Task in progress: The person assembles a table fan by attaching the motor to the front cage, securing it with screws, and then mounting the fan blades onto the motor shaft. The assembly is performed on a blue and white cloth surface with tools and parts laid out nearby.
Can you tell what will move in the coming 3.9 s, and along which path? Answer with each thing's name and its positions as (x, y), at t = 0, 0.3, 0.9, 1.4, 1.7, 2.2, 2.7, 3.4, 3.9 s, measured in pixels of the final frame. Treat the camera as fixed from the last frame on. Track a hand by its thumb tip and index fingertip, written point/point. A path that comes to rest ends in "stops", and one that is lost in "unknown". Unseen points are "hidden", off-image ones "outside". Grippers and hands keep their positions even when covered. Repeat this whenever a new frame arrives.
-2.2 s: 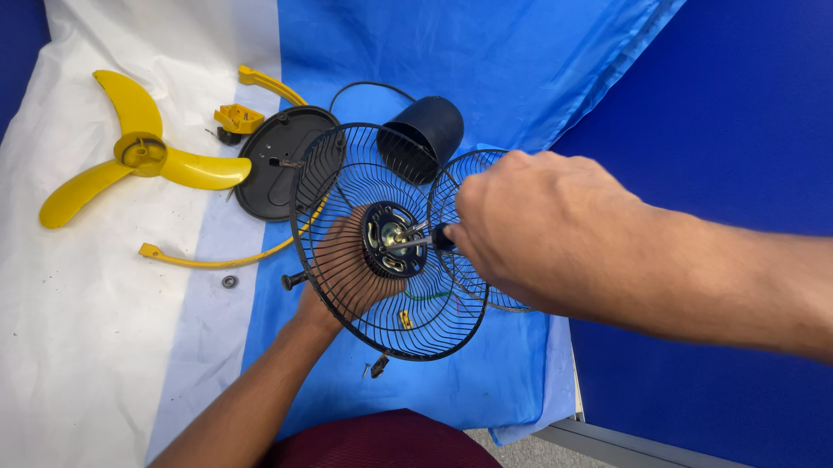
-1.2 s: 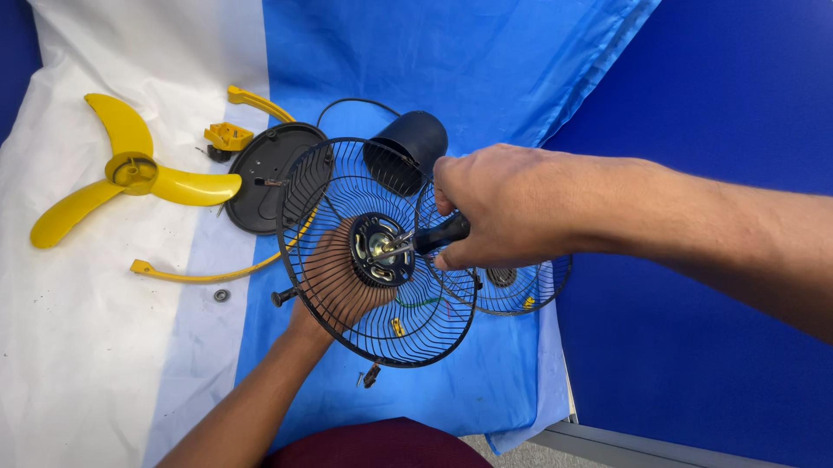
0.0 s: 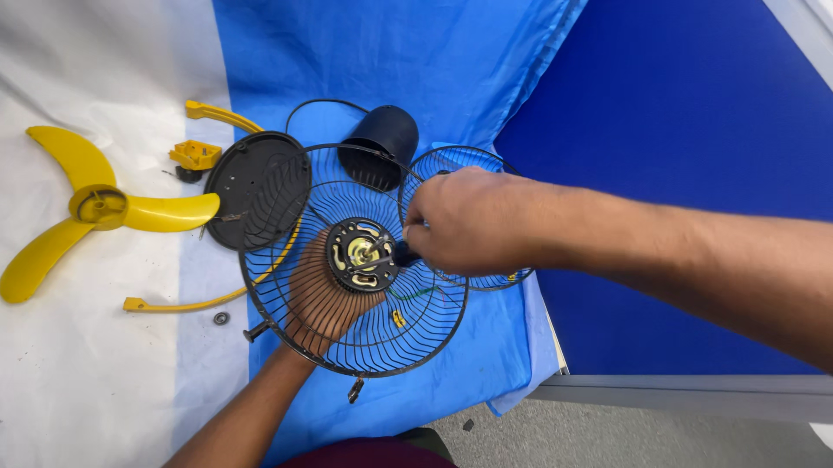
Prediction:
black wire fan cage with motor: (361, 255) (371, 253) (372, 256) (374, 254) (372, 254) (376, 252) (367, 257) (289, 214) (318, 200)
black-handled screwdriver: (401, 255) (403, 258) (404, 266) (400, 261) (403, 259) (408, 258) (432, 262) (460, 244) (397, 254)
left hand: (394, 284)/(365, 238) (396, 277)/(368, 234) (391, 279)/(375, 247) (395, 284)/(360, 230) (397, 283)/(363, 232) (399, 283)/(366, 233) (388, 282)/(364, 239) (259, 199)/(288, 180) (370, 223)/(323, 180)
right hand: (410, 234)/(431, 243) (423, 266)/(416, 233) (428, 264)/(439, 259) (422, 273)/(419, 252) (420, 265)/(427, 250) (422, 257)/(434, 259) (456, 257)/(463, 257) (460, 268)/(467, 232) (437, 225)/(427, 214)

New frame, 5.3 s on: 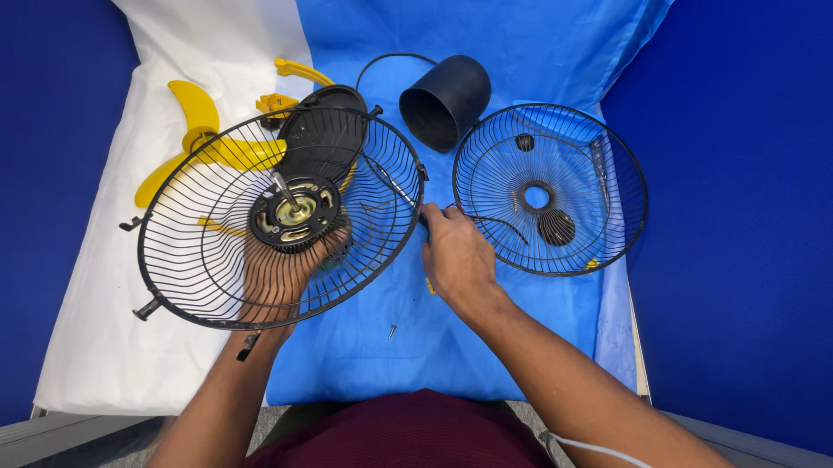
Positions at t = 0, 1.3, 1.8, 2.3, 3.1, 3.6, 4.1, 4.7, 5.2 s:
black wire fan cage with motor: (294, 213) (328, 200) (330, 199) (340, 199) (345, 213) stops
black-handled screwdriver: (419, 211) (426, 249) stops
left hand: (348, 236)/(324, 208) (376, 225)/(360, 199) (379, 221)/(364, 193) (381, 224)/(368, 194) (384, 249)/(373, 217) (391, 257)/(377, 207) (393, 256)/(381, 213) (383, 247)/(376, 215) (386, 253)/(375, 215)
right hand: (428, 247)/(427, 211) (429, 282)/(443, 259) (428, 281)/(442, 258) (429, 281)/(446, 264) (425, 286)/(443, 263) (423, 283)/(444, 257) stops

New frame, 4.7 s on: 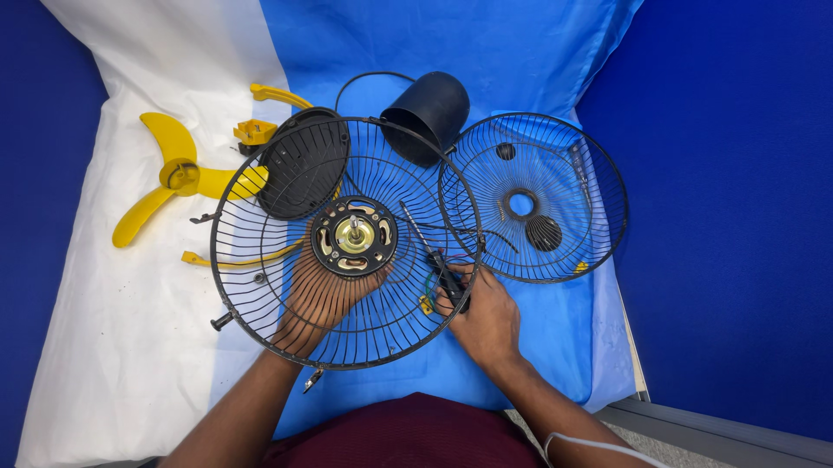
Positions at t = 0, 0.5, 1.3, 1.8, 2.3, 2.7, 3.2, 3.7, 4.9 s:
black wire fan cage with motor: (353, 237) (356, 241) (371, 241) (365, 244) (364, 241) (367, 239) (359, 193) (353, 189) (333, 125)
black-handled screwdriver: (436, 260) (437, 262) (442, 271) (447, 279) stops
yellow three-blade fan propeller: (180, 177) (180, 177) (180, 177) (180, 177) (180, 177) (113, 166) (67, 46) (292, 126) (270, 88)
left hand: (394, 268)/(382, 236) (397, 274)/(381, 236) (397, 291)/(361, 215) (300, 272)/(321, 224) (166, 202)/(131, 151) (152, 179)/(110, 149) (54, 51)/(162, 32) (270, 119)/(305, 130) (259, 62)/(278, 63)
right hand: (438, 295)/(454, 272) (437, 298)/(456, 271) (378, 312)/(406, 234) (344, 300)/(383, 219) (346, 296)/(367, 237) (345, 293)/(362, 238) (344, 247)/(374, 197) (344, 239)/(370, 197) (325, 190)/(363, 107)

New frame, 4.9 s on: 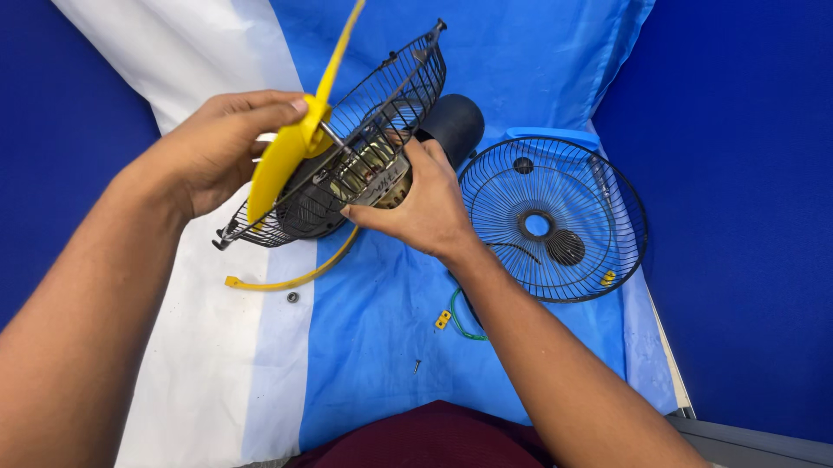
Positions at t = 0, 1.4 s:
black wire fan cage with motor: (358, 159) (377, 129)
yellow three-blade fan propeller: (306, 127) (320, 59)
left hand: (297, 109)/(313, 109) (300, 49)/(320, 46)
right hand: (351, 215)/(384, 142) (371, 191)/(420, 99)

